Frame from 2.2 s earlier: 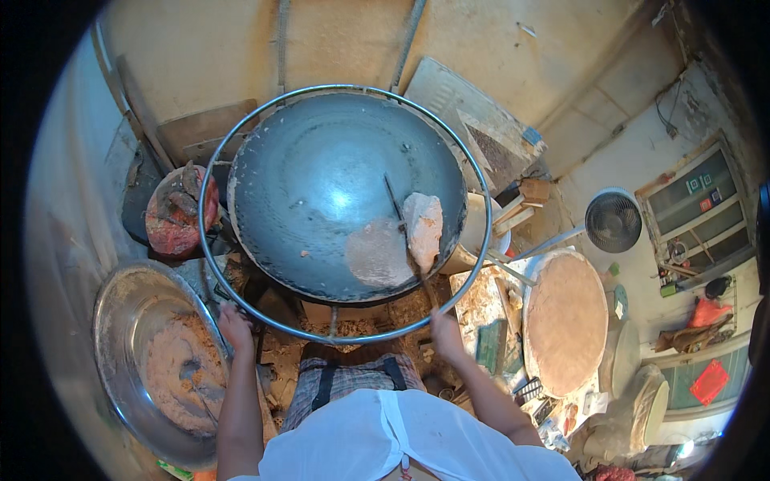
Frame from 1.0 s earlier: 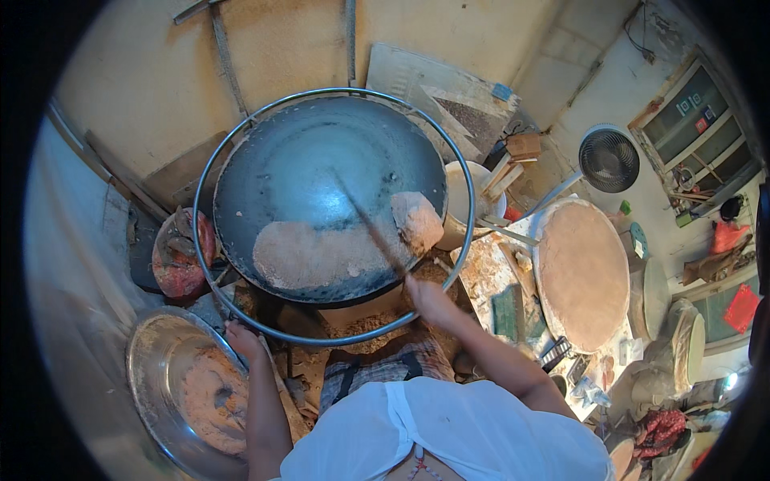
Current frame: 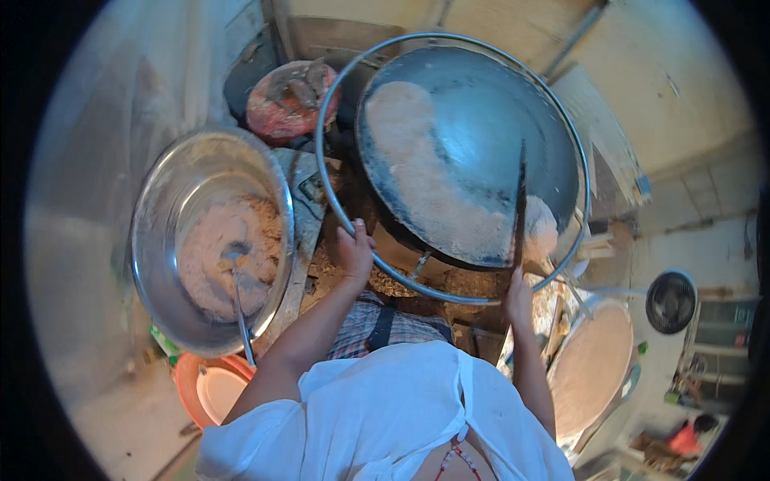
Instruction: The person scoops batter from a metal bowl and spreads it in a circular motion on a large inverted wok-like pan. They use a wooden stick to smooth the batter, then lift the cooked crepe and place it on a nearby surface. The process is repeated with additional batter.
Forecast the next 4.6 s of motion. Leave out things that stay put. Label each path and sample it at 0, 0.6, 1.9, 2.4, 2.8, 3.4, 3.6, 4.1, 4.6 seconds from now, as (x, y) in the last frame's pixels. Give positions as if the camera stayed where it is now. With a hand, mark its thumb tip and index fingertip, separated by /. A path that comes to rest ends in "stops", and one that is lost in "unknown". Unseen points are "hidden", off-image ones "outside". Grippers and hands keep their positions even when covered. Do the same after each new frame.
thin dark spreading stick: (520, 210) (526, 204) (519, 220) (512, 205) (479, 228) (531, 206) (522, 219) (523, 205) (514, 224)
left hand: (357, 220)/(363, 231) (340, 219)/(350, 230) (325, 210)/(333, 219) (313, 193)/(317, 199) (345, 212)/(344, 217) (347, 219)/(351, 226) (344, 206)/(342, 211) (346, 214)/(342, 218) (316, 201)/(328, 214)
right hand: (515, 269)/(506, 294) (527, 272)/(519, 290) (518, 293)/(504, 309) (505, 274)/(495, 283) (490, 305)/(485, 311) (520, 269)/(510, 283) (521, 296)/(515, 307) (515, 267)/(506, 282) (515, 299)/(507, 311)

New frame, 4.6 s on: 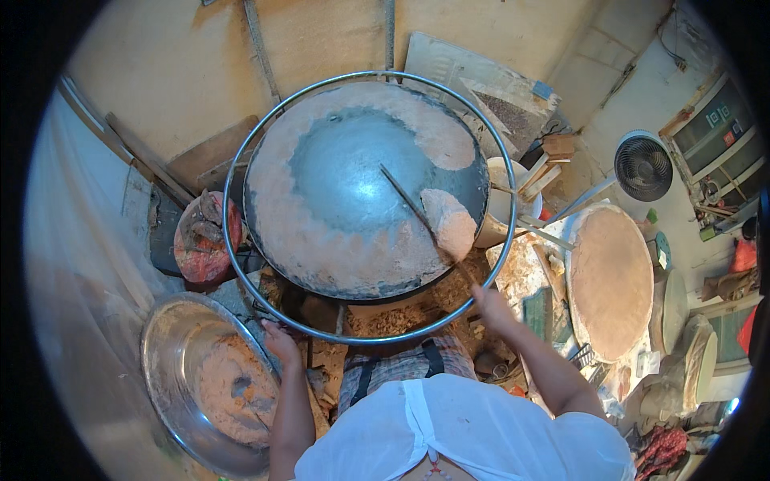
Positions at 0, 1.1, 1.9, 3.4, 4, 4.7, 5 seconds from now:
thin dark spreading stick: (428, 226) (451, 169) (439, 248) (404, 243) (406, 239) (405, 238) (417, 228)
lump of pinkish dough: (449, 224) (428, 215) (381, 227) (382, 224) (381, 223) (386, 222) (377, 223)
left hand: (265, 320)/(282, 322) (252, 296)/(266, 304) (248, 292)/(269, 303) (310, 327)/(332, 337) (320, 326)/(337, 338) (315, 321)/(335, 335) (343, 325)/(367, 348)
right hand: (474, 288)/(477, 300) (468, 231)/(464, 243) (440, 305)/(451, 305) (418, 312)/(429, 312) (421, 310)/(430, 313) (420, 312)/(430, 314) (430, 297)/(437, 300)

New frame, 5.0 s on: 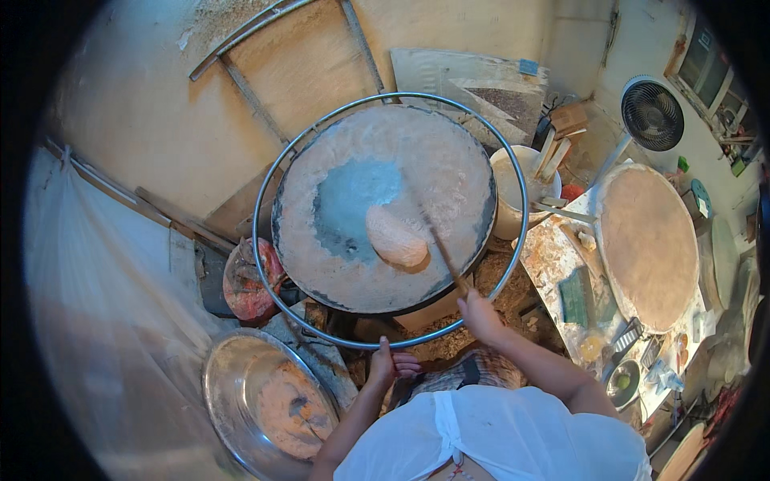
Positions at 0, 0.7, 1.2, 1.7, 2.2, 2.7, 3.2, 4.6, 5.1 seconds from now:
thin dark spreading stick: (434, 234) (426, 248) (409, 246) (439, 224) (421, 247) (422, 215) (455, 200) (397, 215) (426, 210)
lump of pinkish dough: (396, 237) (396, 234) (387, 233) (388, 231) (399, 225) (401, 209) (410, 192) (355, 201) (362, 209)
metal ladle: (312, 427) (312, 427) (312, 427) (312, 427) (312, 427) (312, 427) (318, 437) (299, 303) (329, 249)
left hand: (382, 336)/(409, 355) (385, 336)/(413, 353) (341, 336)/(373, 339) (371, 339)/(387, 351) (413, 327)/(434, 349) (358, 361)/(371, 371) (302, 427)/(295, 431) (313, 318)/(332, 331) (338, 255)/(353, 267)
right hand: (457, 298)/(467, 299) (451, 311)/(463, 311) (439, 302)/(451, 301) (450, 290)/(462, 292) (448, 300)/(456, 301) (460, 272)/(470, 271) (468, 262)/(477, 261) (440, 255)/(451, 257) (463, 270)/(473, 270)

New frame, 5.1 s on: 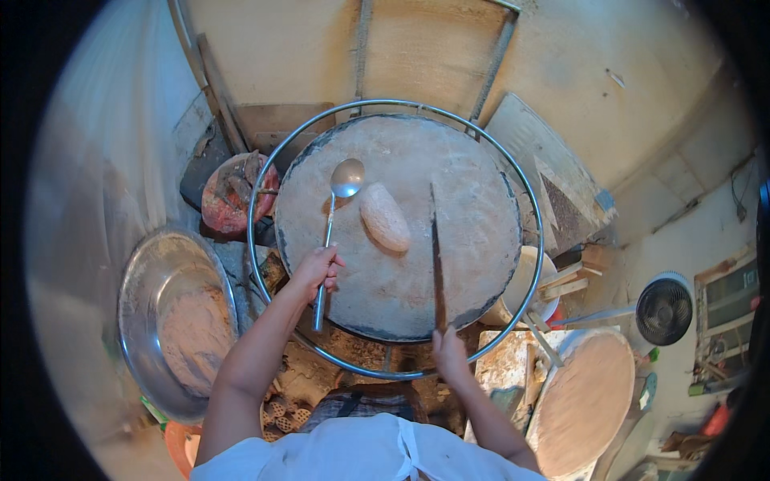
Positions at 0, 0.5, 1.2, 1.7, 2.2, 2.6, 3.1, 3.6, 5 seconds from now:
large round pan with steel ring handle: (398, 228) (398, 228) (398, 228) (393, 222) (385, 228) (382, 228) (386, 229) (401, 236) (397, 226)
thin dark spreading stick: (437, 259) (319, 322) (462, 270) (419, 296) (478, 283) (479, 233) (493, 275) (514, 345) hidden
lump of pinkish dough: (384, 218) (271, 247) hidden hidden hidden hidden hidden hidden hidden
metal ladle: (330, 234) (256, 307) (186, 375) stops
left hand: (333, 243)/(338, 263) (258, 311)/(258, 334) (238, 351)/(246, 346) (341, 326)/(347, 335) (305, 314)/(310, 319) (259, 261)/(260, 272) (246, 238)/(259, 260) (270, 324)/(287, 332) (307, 226)/(312, 231)
right hand: (431, 333)/(438, 337) (341, 390)/(350, 386) (451, 315)/(455, 317) (433, 370)/(432, 378) (485, 364)/(494, 357) (494, 281)/(491, 307) (492, 356)/(500, 350) (502, 384)/(506, 391) (502, 399)/(506, 409)

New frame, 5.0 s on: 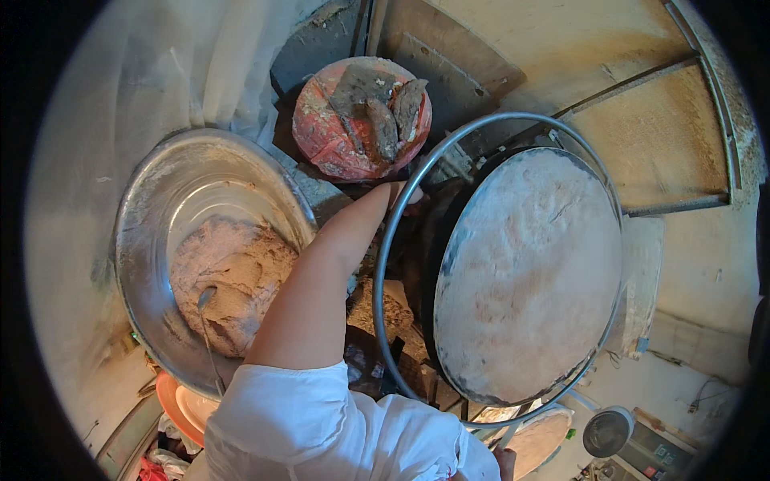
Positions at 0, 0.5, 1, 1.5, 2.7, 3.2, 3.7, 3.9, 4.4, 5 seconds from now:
wide flat bamboo scraper: hidden hidden hidden hidden (538, 374) (481, 376) (528, 391) (548, 372) (533, 331) (484, 378)
left hand: (426, 200)/(426, 206) (414, 231)/(416, 230) (362, 217)/(365, 211) (349, 178)/(344, 176) (548, 373)/(558, 355) (484, 366)/(498, 349) (538, 398)/(550, 379) (562, 370)/(569, 349) (545, 306)/(548, 285) (484, 386)/(501, 370)
right hand: (497, 443)/(495, 451) (490, 444)/(487, 449) (474, 442)/(471, 445) (482, 438)/(469, 445) (477, 446)/(488, 433) (435, 445)/(451, 433) (465, 445)/(452, 446) (498, 429)/(482, 434) (504, 400)/(487, 406) (443, 442)/(440, 444)

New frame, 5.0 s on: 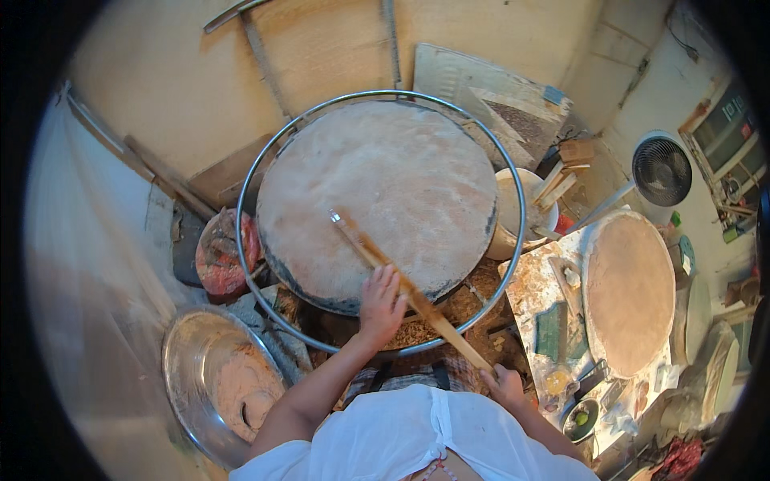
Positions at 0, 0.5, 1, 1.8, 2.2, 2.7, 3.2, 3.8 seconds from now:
wide flat bamboo scraper: (411, 292) (455, 236) (374, 320) (488, 234) (401, 272) (393, 288) (298, 353) (287, 381)
left hand: (403, 297)/(397, 273) (452, 225)/(445, 206) (356, 318)/(348, 295) (490, 222)/(484, 210) (393, 263)/(385, 243) (389, 286)/(382, 266) (288, 361)/(269, 348) (284, 388)/(263, 382)
right hand: (481, 374)/(493, 379) (502, 327)/(504, 355) (449, 384)/(462, 381) (528, 328)/(525, 352) (467, 352)/(474, 368) (450, 382)/(451, 387) (412, 365)/(435, 355) (374, 381)/(390, 368)

